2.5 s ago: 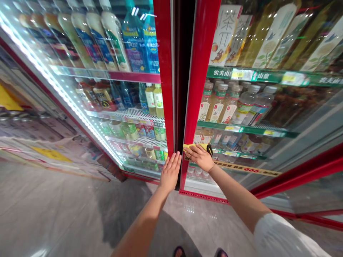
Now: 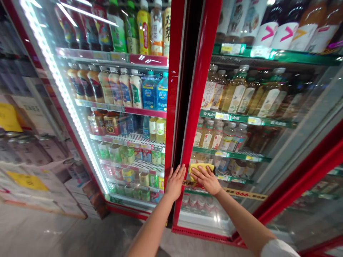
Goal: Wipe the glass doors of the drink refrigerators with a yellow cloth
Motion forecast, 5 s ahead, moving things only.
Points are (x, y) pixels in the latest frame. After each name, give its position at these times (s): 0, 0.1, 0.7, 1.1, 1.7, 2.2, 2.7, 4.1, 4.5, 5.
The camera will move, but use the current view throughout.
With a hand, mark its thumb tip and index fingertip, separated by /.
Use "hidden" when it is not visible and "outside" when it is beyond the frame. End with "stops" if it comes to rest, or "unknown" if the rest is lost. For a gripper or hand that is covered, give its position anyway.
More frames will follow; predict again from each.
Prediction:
yellow cleaning cloth: (201, 171) (200, 166) (217, 173) (223, 173) (236, 175) (250, 177) (268, 179) (274, 173) (277, 174) (266, 170)
left hand: (178, 182)/(186, 169) (176, 181)/(186, 169) (183, 181)/(190, 168) (191, 179)/(201, 167) (209, 181)/(222, 170) (224, 179)/(240, 172) (239, 180)/(257, 174) (236, 179)/(249, 170) (228, 179)/(241, 168) (213, 175)/(226, 166)
right hand: (200, 177)/(190, 173) (200, 174)/(190, 170) (210, 180)/(205, 171) (217, 178)/(213, 168) (232, 180)/(231, 168) (246, 185)/(242, 172) (261, 184)/(260, 172) (264, 181)/(276, 169) (267, 183)/(275, 168) (256, 180)/(265, 165)

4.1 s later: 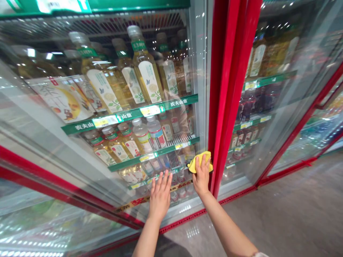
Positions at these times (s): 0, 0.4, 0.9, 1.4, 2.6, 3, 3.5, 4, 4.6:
yellow cleaning cloth: (200, 162) (201, 163) (189, 165) (174, 174) (131, 194) (116, 202) (87, 208) (77, 198) (99, 191)
left hand: (165, 190)/(172, 175) (155, 196)/(159, 180) (136, 201)/(145, 185) (126, 207)/(132, 191) (97, 224)/(104, 208) (93, 231)/(103, 216) (93, 232)/(103, 223) (93, 234)/(103, 220) (85, 239)/(92, 217)
right hand: (196, 173)/(196, 160) (198, 174)/(195, 160) (187, 177)/(182, 164) (174, 184)/(165, 170) (134, 201)/(111, 194) (114, 210)/(95, 204) (84, 213)/(63, 217) (77, 207)/(49, 209) (102, 198)/(75, 198)

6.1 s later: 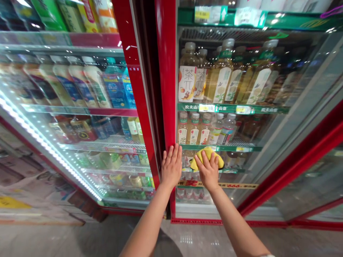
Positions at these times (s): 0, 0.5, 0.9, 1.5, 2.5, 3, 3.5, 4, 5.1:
yellow cleaning cloth: (207, 159) (225, 158) (236, 161) (258, 155) (274, 157) (282, 153) (283, 149) (284, 143) (247, 146)
left hand: (180, 161)/(181, 147) (196, 164)/(202, 150) (207, 165)/(215, 152) (220, 165)/(231, 152) (249, 166)/(265, 154) (247, 162)/(262, 150) (241, 156)/(256, 142) (233, 155)/(243, 141) (215, 157)/(221, 141)
right hand: (204, 165)/(197, 156) (222, 168)/(218, 152) (233, 168)/(230, 154) (252, 163)/(248, 149) (271, 166)/(276, 150) (270, 162)/(289, 146) (272, 159)/(286, 143) (271, 152)/(284, 138) (240, 153)/(240, 141)

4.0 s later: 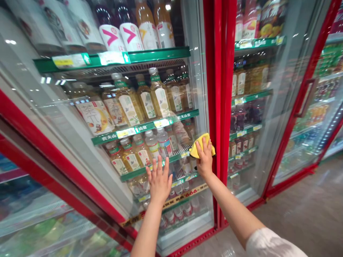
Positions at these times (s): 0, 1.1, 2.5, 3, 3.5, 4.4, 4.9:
yellow cleaning cloth: (202, 147) (173, 162) (133, 184) (120, 193) (106, 191) (69, 171) (77, 164)
left hand: (170, 174)/(167, 159) (155, 183)/(148, 167) (113, 205)/(99, 189) (101, 212)/(88, 197) (96, 219)/(97, 201) (95, 216)/(96, 198) (98, 213)/(93, 197)
right hand: (201, 156)/(196, 144) (173, 170)/(162, 162) (133, 190)/(114, 189) (113, 201)/(101, 201) (100, 201)/(86, 204) (62, 184)/(48, 185) (78, 175)/(54, 179)

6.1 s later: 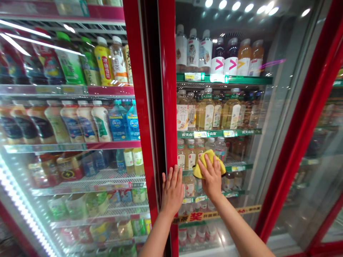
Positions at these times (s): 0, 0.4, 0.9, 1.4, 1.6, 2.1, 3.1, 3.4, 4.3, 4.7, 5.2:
yellow cleaning cloth: (209, 164) (223, 159) (236, 161) (242, 156) (255, 151) (270, 153) (278, 151) (278, 148) (269, 139) (270, 137) (259, 145)
left hand: (181, 184)/(181, 169) (191, 178)/(192, 163) (204, 174)/(206, 160) (215, 174)/(221, 159) (219, 173)/(224, 158) unknown
right hand: (205, 169)/(199, 158) (218, 166)/(215, 153) (233, 166)/(230, 152) (239, 161)/(232, 152) (250, 158)/(246, 146) (265, 159)/(263, 146) (276, 156)/(278, 142) (275, 152)/(275, 138) (262, 146)/(258, 136) (260, 144)/(267, 130) (251, 151)/(250, 139)

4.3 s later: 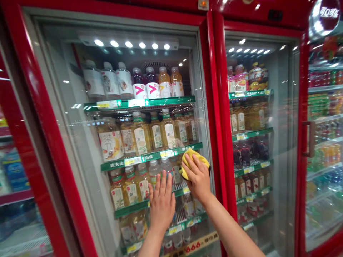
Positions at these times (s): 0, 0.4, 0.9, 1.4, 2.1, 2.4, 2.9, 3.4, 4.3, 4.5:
yellow cleaning cloth: (195, 163) (190, 163) (180, 174) (170, 181) (145, 177) (146, 183) (119, 194) (92, 194) (74, 187) (67, 185)
left hand: (170, 192)/(170, 176) (161, 196)/(159, 179) (150, 201)/(148, 183) (131, 206)/(128, 189) (121, 213)/(119, 193) (101, 219)/(94, 200) (77, 238)/(73, 214) (70, 246)/(82, 218) (77, 246)/(84, 218) (80, 241)/(86, 215)
right hand: (190, 173)/(183, 162) (186, 171)/(182, 157) (178, 181)/(165, 171) (168, 187)/(154, 179) (145, 186)/(130, 177) (146, 191)/(129, 182) (119, 201)/(101, 191) (89, 206)/(67, 201) (70, 199)/(47, 203) (63, 197)/(40, 200)

